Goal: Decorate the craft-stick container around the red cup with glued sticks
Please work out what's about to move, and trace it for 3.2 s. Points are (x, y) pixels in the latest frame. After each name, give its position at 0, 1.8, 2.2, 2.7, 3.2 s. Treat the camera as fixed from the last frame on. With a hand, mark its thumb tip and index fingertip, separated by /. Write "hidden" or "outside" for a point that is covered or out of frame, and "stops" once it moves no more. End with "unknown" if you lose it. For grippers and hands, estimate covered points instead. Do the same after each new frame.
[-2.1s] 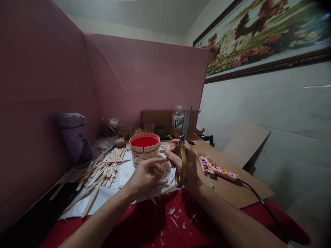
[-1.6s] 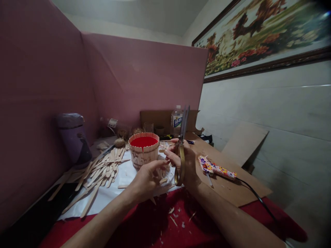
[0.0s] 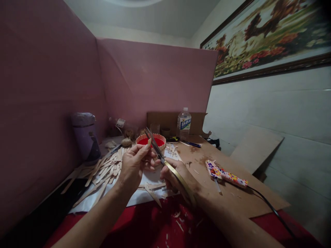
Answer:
gold-handled scissors: (165, 163) hidden (179, 178) (184, 173) (186, 171)
small cut craft-stick piece: (150, 142) (163, 153) (164, 153) (171, 150) (175, 148)
left hand: (153, 146)/(150, 152) (166, 153)/(163, 165) (168, 153)/(164, 164) (176, 149)/(170, 161) (180, 147)/(175, 159)

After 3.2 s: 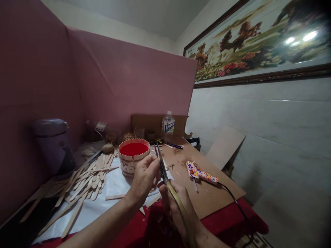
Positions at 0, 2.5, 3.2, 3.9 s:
gold-handled scissors: (167, 182) (175, 168) (158, 175) (157, 178)
small cut craft-stick piece: (158, 158) (157, 169) (149, 176) (150, 147)
left hand: (162, 158)/(158, 169) (158, 170)/(155, 178) (152, 176)/(150, 187) (123, 167)/(114, 155)
right hand: (159, 184)/(155, 189) (165, 172)/(168, 174) (162, 176)/(160, 177) (152, 149)/(151, 151)

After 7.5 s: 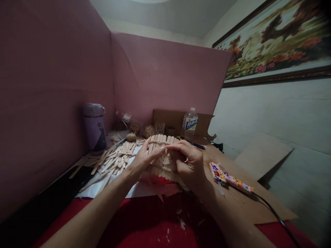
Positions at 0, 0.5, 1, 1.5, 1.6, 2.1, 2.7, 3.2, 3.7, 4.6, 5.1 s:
small cut craft-stick piece: (166, 149) (164, 149) (166, 149) (166, 150) (166, 150) (167, 150) (166, 150) (167, 150) (169, 149) (168, 149) (175, 142)
left hand: (162, 147)/(152, 135) (162, 144)/(159, 135) (162, 146)/(157, 136) (162, 147)/(158, 136) (162, 147)/(158, 137) (163, 145)/(155, 136) (163, 145)/(159, 136) stops
right hand: (173, 151)/(165, 150) (173, 153)/(164, 148) (174, 151)/(166, 149) (173, 151)/(167, 150) (173, 152)/(166, 150) (173, 152)/(168, 151) (172, 151)/(166, 151) (174, 153)/(168, 151) (177, 150)/(172, 150) (174, 151)/(169, 151) (182, 149)/(175, 144)

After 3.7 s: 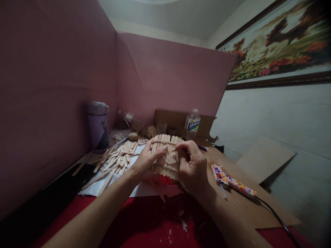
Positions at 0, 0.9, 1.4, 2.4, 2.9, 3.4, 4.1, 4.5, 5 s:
small cut craft-stick piece: (173, 149) (171, 149) (179, 142) (170, 150) (171, 151) (170, 150) hidden hidden hidden
right hand: (181, 150)/(176, 150) (178, 152)/(173, 152) (186, 150)/(179, 144) (177, 153)/(171, 151) (177, 155)/(170, 149) (179, 153)/(170, 149) (186, 152)/(176, 136) (177, 143)/(178, 135) (174, 146)/(177, 139)

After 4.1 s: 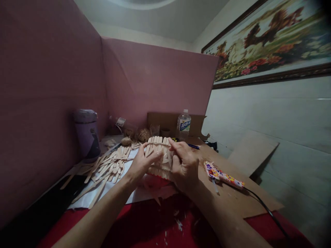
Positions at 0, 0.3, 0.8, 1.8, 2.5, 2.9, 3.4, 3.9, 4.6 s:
right hand: (176, 153)/(166, 139) (168, 145)/(168, 137) (165, 148)/(168, 142) (165, 149)/(168, 141) (168, 147)/(168, 142) (166, 148)/(168, 141) (168, 148)/(168, 142) (172, 146)/(167, 142) (169, 148)/(167, 141)

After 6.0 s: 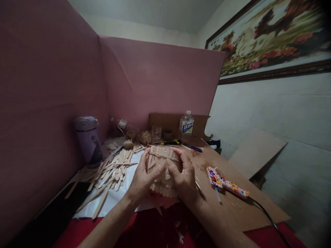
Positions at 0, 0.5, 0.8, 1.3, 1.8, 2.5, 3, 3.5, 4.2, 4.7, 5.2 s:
left hand: (162, 164)/(151, 147) (157, 159)/(151, 148) (161, 163)/(151, 149) (162, 164)/(151, 149) (162, 163)/(150, 148) (161, 162)/(150, 148) (161, 162)/(150, 147) (161, 162)/(150, 147) (157, 159)/(150, 147) (160, 161)/(150, 148) (162, 162)/(151, 149)
right hand: (168, 160)/(170, 150) (167, 160)/(170, 150) (167, 160)/(170, 151) (167, 160)/(171, 150) (168, 160)/(170, 150) (177, 155)/(169, 149) (170, 158)/(170, 149) (170, 159)/(169, 149) (167, 161)/(170, 149) (166, 161)/(169, 149) (173, 158)/(170, 149)

